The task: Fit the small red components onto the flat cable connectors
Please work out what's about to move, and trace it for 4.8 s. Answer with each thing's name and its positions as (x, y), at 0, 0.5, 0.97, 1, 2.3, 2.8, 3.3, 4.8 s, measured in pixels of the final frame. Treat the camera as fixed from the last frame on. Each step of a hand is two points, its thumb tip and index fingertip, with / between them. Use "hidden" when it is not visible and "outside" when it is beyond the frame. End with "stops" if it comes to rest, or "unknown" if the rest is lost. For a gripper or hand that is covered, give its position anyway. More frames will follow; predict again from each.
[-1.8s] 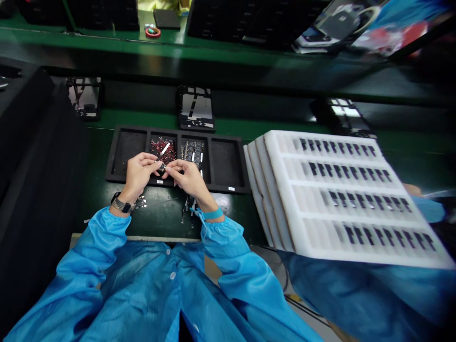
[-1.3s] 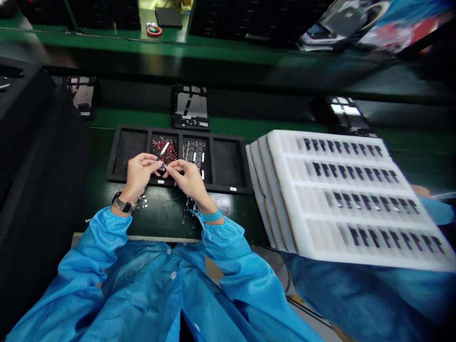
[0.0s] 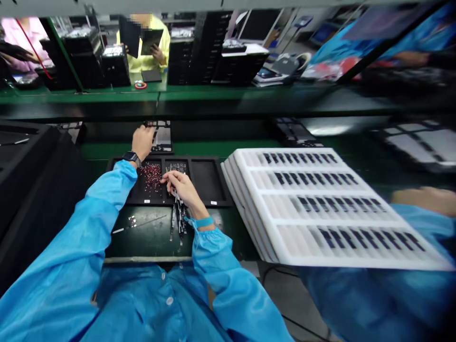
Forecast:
small circuit board with flat cable: (154, 131) (151, 137) (100, 140) stops
small circuit board with flat cable: (133, 221) (133, 221) (133, 222) (133, 222) (146, 196) (146, 198) (148, 202) (132, 200)
left hand: (149, 137)/(155, 135) (150, 148)/(154, 140) (133, 226)/(135, 219) (133, 226)/(135, 219) (145, 192)/(143, 190) (145, 193)/(144, 191) (149, 199)/(148, 196) (134, 194)/(134, 192)
right hand: (165, 173)/(164, 178) (170, 171)/(172, 175) (151, 199)/(153, 204) (147, 207)/(149, 212) (150, 201)/(149, 204) (150, 202)/(149, 205) (147, 204)/(151, 210) (157, 190)/(155, 185)

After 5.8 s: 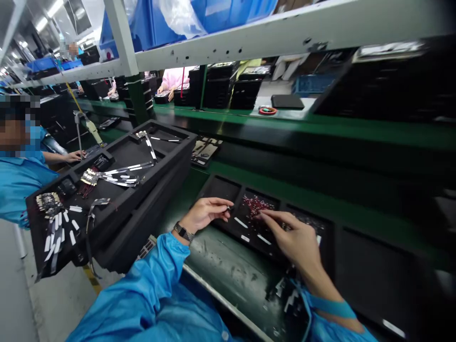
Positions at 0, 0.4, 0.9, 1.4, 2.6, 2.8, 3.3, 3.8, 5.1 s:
small circuit board with flat cable: (230, 210) (244, 194) (270, 198) (277, 217) (278, 220) (279, 221) (277, 222) (277, 223) (277, 226)
left hand: (228, 210)/(231, 206) (236, 193)/(233, 185) (250, 197)/(241, 192) (269, 214)/(256, 207) (270, 216)/(257, 211) (270, 217)/(258, 212) (276, 222)/(261, 215) (274, 221)/(259, 215) (273, 225)/(258, 218)
right hand: (261, 214)/(258, 215) (294, 223)/(292, 224) (297, 224)/(290, 227) (273, 224)/(267, 228) (271, 226)/(266, 230) (273, 225)/(268, 231) (268, 231)/(264, 234) stops

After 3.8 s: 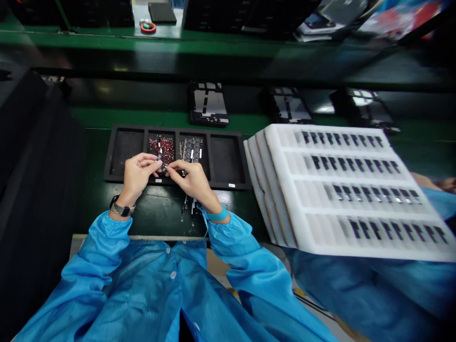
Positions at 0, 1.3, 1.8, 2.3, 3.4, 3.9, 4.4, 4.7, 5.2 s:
small circuit board with flat cable: (162, 166) (161, 171) (160, 171) (200, 79) (200, 102) stops
strip of circuit boards with flat cables: hidden hidden hidden hidden (194, 148) (194, 148) (187, 149) (189, 149) (166, 188)
left hand: (165, 162)/(157, 160) (166, 166)/(157, 163) (159, 160)/(153, 157) (178, 88)/(182, 85) (199, 136)/(187, 123) (195, 133)/(187, 131) (187, 140)/(183, 133) (193, 136)/(190, 125) (154, 179)/(141, 170)
right hand: (167, 170)/(165, 173) (165, 171)/(165, 173) (164, 168)/(163, 168) (159, 198)/(156, 194) (242, 282)/(238, 269) unknown

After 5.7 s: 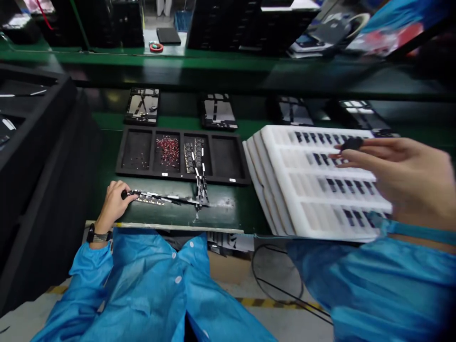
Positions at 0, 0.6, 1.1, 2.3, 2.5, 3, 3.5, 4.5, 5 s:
small circuit board with flat cable: hidden (128, 195) (140, 182) (166, 161) (168, 163) (176, 166) (172, 164) (175, 168) (174, 169)
small black plastic module: (351, 145) (202, 155) (188, 161) hidden hidden hidden hidden hidden hidden
left hand: (135, 195)/(128, 197) (134, 198)/(135, 198) (143, 185)/(142, 180) (168, 163)/(169, 164) (169, 164)/(171, 166) (179, 165)/(176, 168) (173, 167)/(172, 161) (178, 170)/(175, 166) (175, 171)/(174, 169)
right hand: (327, 153)/(351, 150) (191, 159)/(201, 151) (176, 163)/(179, 162) (185, 161)/(179, 163) (182, 164)/(181, 166) (178, 167)/(179, 169) (178, 165)/(179, 168) (176, 168)/(177, 172) (175, 171)/(175, 175)

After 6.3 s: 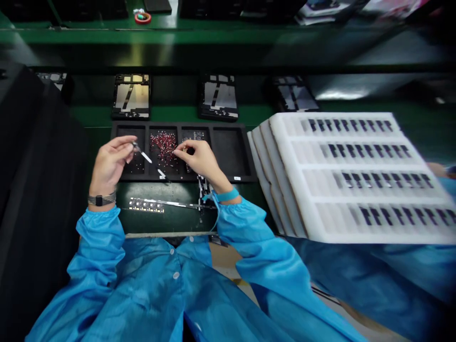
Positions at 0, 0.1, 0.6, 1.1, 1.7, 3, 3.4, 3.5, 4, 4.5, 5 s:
strip of circuit boards with flat cables: (147, 205) (147, 205) (147, 205) (147, 205) (147, 205) (147, 205) (147, 205) (147, 205) (147, 205) (141, 206) (136, 197)
small circuit board with flat cable: (135, 147) (115, 142) (103, 140) (127, 143) (149, 153) (154, 156) (153, 149) (125, 101) (80, 94) (67, 93) (67, 93)
left hand: (136, 148)/(134, 142) (118, 140)/(113, 136) (108, 137)/(104, 137) (133, 144)/(126, 135) (153, 152)/(145, 149) (159, 154)/(149, 153) (153, 143)/(144, 142) (127, 105)/(122, 102) (102, 113)/(100, 108) (126, 209)/(130, 200) (125, 204)/(120, 208)
right hand: (172, 151)/(175, 155) (168, 155)/(167, 156) (172, 163)/(166, 162) (163, 154)/(163, 156) (158, 157)/(158, 159) (158, 155)/(163, 160) (167, 147)/(167, 149) (185, 141)/(181, 138) (194, 150)/(196, 151) (174, 166)/(172, 165) (157, 169)/(159, 175)

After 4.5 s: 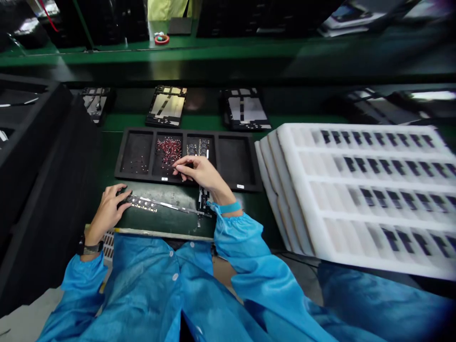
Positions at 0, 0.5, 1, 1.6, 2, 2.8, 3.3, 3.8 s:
strip of circuit boards with flat cables: (142, 203) (139, 194) (146, 203) (149, 205) (148, 205) (147, 200) stops
small circuit board with flat cable: hidden hidden hidden outside outside outside outside (108, 64)
left hand: (129, 203)/(133, 196) (128, 200)/(124, 202) (136, 204)/(137, 204) (137, 210)/(139, 205) (139, 214)/(140, 206) (143, 213)/(142, 203) stops
right hand: (174, 167)/(174, 167) (158, 168)/(160, 174) (159, 173)/(161, 175) (158, 167)/(163, 170) (33, 122)/(50, 121) (4, 102)/(12, 106) outside (110, 65)/(102, 61)

